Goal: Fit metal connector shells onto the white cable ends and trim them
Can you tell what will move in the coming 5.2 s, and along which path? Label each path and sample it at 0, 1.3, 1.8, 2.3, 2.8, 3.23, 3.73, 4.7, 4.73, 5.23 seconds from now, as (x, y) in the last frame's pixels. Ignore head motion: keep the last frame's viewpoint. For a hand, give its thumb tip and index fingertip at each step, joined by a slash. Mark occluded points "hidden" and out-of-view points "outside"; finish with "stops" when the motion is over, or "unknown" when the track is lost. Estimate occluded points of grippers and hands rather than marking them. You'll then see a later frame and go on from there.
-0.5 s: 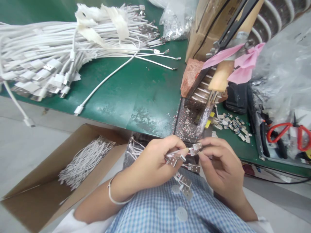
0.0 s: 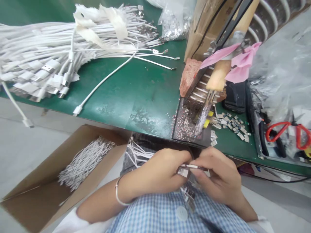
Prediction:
bunch of white cables with metal connectors: (185, 172) (180, 157) (180, 156) (180, 156) (180, 157) (180, 155) (179, 154) (186, 174) (186, 174) (187, 171)
left hand: (185, 172)/(184, 175) (182, 150)/(184, 155) (182, 147)/(183, 153) (182, 149)/(183, 154) (182, 150)/(183, 155) (182, 145)/(184, 151) (183, 146)/(184, 152) (188, 165)/(188, 171) (187, 168)/(186, 173) (190, 166)/(185, 169)
right hand: (196, 170)/(192, 168) (204, 149)/(205, 150) (202, 148)/(203, 150) (200, 149)/(201, 150) (200, 151)/(201, 153) (198, 146)/(200, 148) (198, 146)/(200, 148) (202, 161)/(204, 162) (197, 166)/(199, 165) (205, 164)/(205, 163)

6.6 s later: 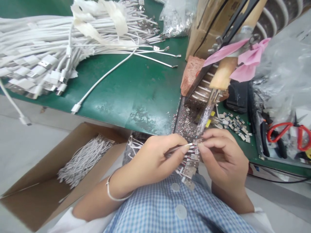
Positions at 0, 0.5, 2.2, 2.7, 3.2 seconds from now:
bunch of white cables with metal connectors: (184, 157) (183, 157) (100, 157) (70, 154) hidden
thin solder wire: hidden hidden (221, 152) (215, 155) (210, 157)
left hand: (185, 149)/(187, 153) (185, 148)/(186, 153) (98, 155)/(104, 159) (71, 145)/(69, 146) (113, 146)/(112, 142)
right hand: (201, 147)/(201, 148) (201, 148)/(203, 149) (222, 153)/(228, 155) unknown

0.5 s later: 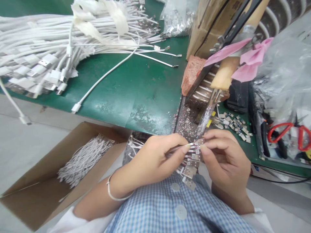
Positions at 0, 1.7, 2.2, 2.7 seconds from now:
bunch of white cables with metal connectors: (184, 157) (100, 157) (70, 153) hidden
thin solder wire: hidden (222, 153) (215, 155) (210, 157)
left hand: (186, 148)/(187, 153) (99, 155)/(105, 159) (71, 144)/(69, 146) (113, 145)/(112, 142)
right hand: (202, 148)/(203, 149) (223, 154)/(229, 155) unknown

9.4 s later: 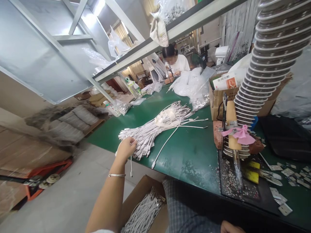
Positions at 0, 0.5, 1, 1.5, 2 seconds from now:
small bunch of white USB cables: (132, 142) (129, 126) (137, 116) (152, 139) (157, 165)
left hand: (138, 141)/(136, 138) (125, 126)/(123, 129) (132, 118)/(133, 123) (150, 141)/(149, 143) (156, 175)/(154, 181)

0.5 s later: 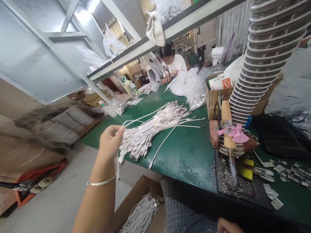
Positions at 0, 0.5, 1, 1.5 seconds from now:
small bunch of white USB cables: (124, 127) (132, 117) (148, 140) (154, 165)
left hand: (120, 127)/(119, 130) (128, 119)/(129, 124) (147, 141)/(146, 144) (153, 176)/(151, 181)

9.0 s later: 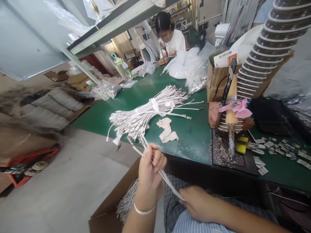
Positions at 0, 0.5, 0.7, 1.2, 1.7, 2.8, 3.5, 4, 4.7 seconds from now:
small bunch of white USB cables: (160, 171) (174, 179) (182, 184) (217, 188) (211, 171) (210, 162) stops
thin solder wire: hidden hidden hidden hidden hidden (238, 171) (238, 164) stops
right hand: (183, 202)/(183, 206) (199, 194)/(198, 204) (227, 199)/(225, 212) (246, 190)/(245, 195) (243, 179)/(242, 185) (245, 178)/(246, 179) (243, 169)/(244, 170) stops

